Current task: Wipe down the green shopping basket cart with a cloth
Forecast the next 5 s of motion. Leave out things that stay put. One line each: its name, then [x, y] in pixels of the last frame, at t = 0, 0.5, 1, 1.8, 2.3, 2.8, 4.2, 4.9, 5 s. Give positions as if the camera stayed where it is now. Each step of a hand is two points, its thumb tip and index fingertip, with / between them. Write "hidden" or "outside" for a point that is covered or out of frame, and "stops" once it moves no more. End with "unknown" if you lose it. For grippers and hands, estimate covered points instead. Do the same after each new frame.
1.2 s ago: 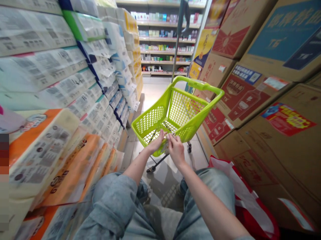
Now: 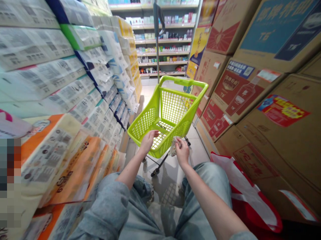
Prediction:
small grey cloth: [174, 146] [170, 151] [173, 159] [171, 154] [174, 153] [180, 140] [176, 142] [178, 143] [179, 142]
left hand: [153, 130]/[158, 131] [160, 141]/[156, 148] [160, 142]/[156, 148] [164, 143]/[160, 146] [165, 141]/[160, 147] [165, 141]/[161, 147] [166, 142]/[163, 145] [168, 142]/[165, 147] [169, 143]/[166, 148]
right hand: [177, 142]/[176, 139] [172, 146]/[169, 142] [173, 153]/[170, 150] [172, 151]/[168, 147] [174, 149]/[171, 145] [184, 137]/[183, 131] [178, 139]/[175, 133] [177, 136]/[175, 132] [178, 133]/[177, 130]

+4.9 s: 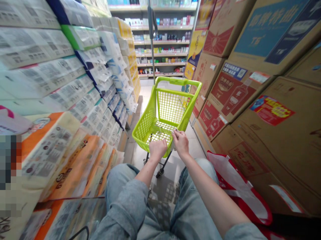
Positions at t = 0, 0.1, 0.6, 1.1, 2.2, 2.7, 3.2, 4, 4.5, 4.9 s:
green shopping cart: [165, 116] [165, 117] [163, 118] [160, 118] [157, 116] [157, 115] [156, 114] [157, 114] stops
small grey cloth: [175, 141] [175, 140] [180, 139] [177, 141] [174, 156] [171, 159] [171, 162] [175, 155] stops
left hand: [165, 140]/[162, 145] [166, 141]/[163, 146] [174, 146]/[170, 151] [163, 147]/[160, 150] [169, 142]/[165, 144] unknown
right hand: [174, 134]/[172, 130] [175, 132]/[174, 129] [178, 130]/[177, 128] [176, 135]/[173, 132] [177, 149]/[175, 143] [175, 150]/[174, 147] [173, 155]/[170, 151] [180, 150]/[179, 146] [177, 150]/[174, 146] [178, 150]/[174, 148]

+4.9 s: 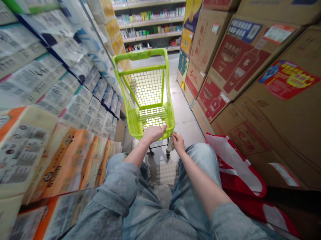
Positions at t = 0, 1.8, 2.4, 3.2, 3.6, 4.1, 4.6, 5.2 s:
green shopping cart: [147, 95] [143, 97] [140, 97] stops
small grey cloth: [171, 143] [159, 141] [166, 138] [165, 139] [164, 139] [170, 126] [172, 125] [171, 121]
left hand: [167, 127]/[160, 133] [155, 127]/[152, 131] [154, 126]/[151, 130] [155, 126]/[152, 130] [155, 126]/[152, 130] [155, 125]/[152, 130] [155, 125]/[152, 130] [152, 127]/[150, 131]
right hand: [174, 136]/[171, 134] [160, 133]/[159, 132] [168, 130]/[166, 129] [168, 132]/[167, 130] [165, 133]/[163, 131] [170, 122]/[169, 119] [168, 118]/[168, 120] [162, 119]/[167, 121]

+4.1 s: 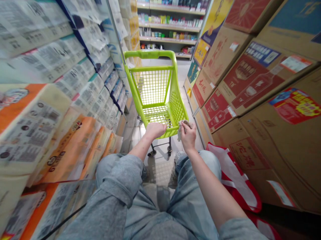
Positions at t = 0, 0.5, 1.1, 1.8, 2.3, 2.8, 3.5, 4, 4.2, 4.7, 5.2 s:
green shopping cart: [157, 95] [156, 95] [155, 95] [156, 96] [158, 96] [161, 96] [161, 89] [161, 87] [161, 86] [160, 89] [157, 92]
small grey cloth: [181, 129] [182, 129] [182, 125] [171, 123] [170, 122] [172, 121] [177, 111] [180, 111] [184, 110] [183, 113] [181, 120]
left hand: [166, 125]/[161, 130] [165, 126]/[161, 130] [162, 128]/[158, 131] [161, 128]/[158, 132] [163, 127]/[159, 132] [165, 127]/[161, 131] [170, 115]/[165, 121] [170, 112]/[166, 117] [170, 112]/[166, 116] [168, 116]/[165, 119] [166, 122]/[163, 125]
right hand: [182, 126]/[181, 122] [181, 121]/[179, 123] [173, 121]/[177, 124] [168, 117]/[172, 125] [168, 117]/[171, 125] [171, 116]/[173, 124] [178, 104]/[177, 110] [183, 113]/[180, 108] [185, 111]/[184, 107] [186, 112]/[183, 108] [182, 119]/[179, 118]

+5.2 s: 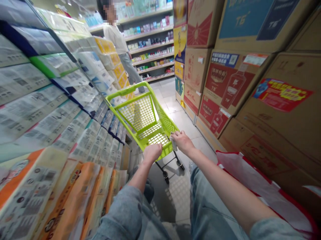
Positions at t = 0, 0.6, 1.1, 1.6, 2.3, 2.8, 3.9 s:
small grey cloth: [174, 140] [175, 145] [173, 147] [165, 153] [168, 153] [174, 153] [180, 149]
left hand: [160, 146]/[159, 149] [154, 150]/[152, 155] [155, 150]/[152, 156] stops
right hand: [173, 139]/[171, 139] [176, 144]/[172, 141] [174, 146]/[171, 142] [166, 151]/[163, 146] [171, 152]/[168, 147] [179, 149]/[178, 144] [184, 147]/[182, 141]

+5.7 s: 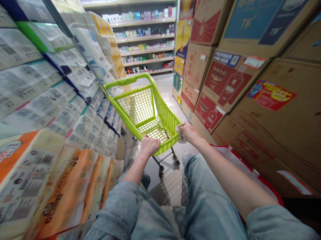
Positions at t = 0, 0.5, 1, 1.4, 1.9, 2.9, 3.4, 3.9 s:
small grey cloth: hidden [171, 143] [181, 134] [177, 147] [162, 155] [171, 158] [172, 156] [167, 157]

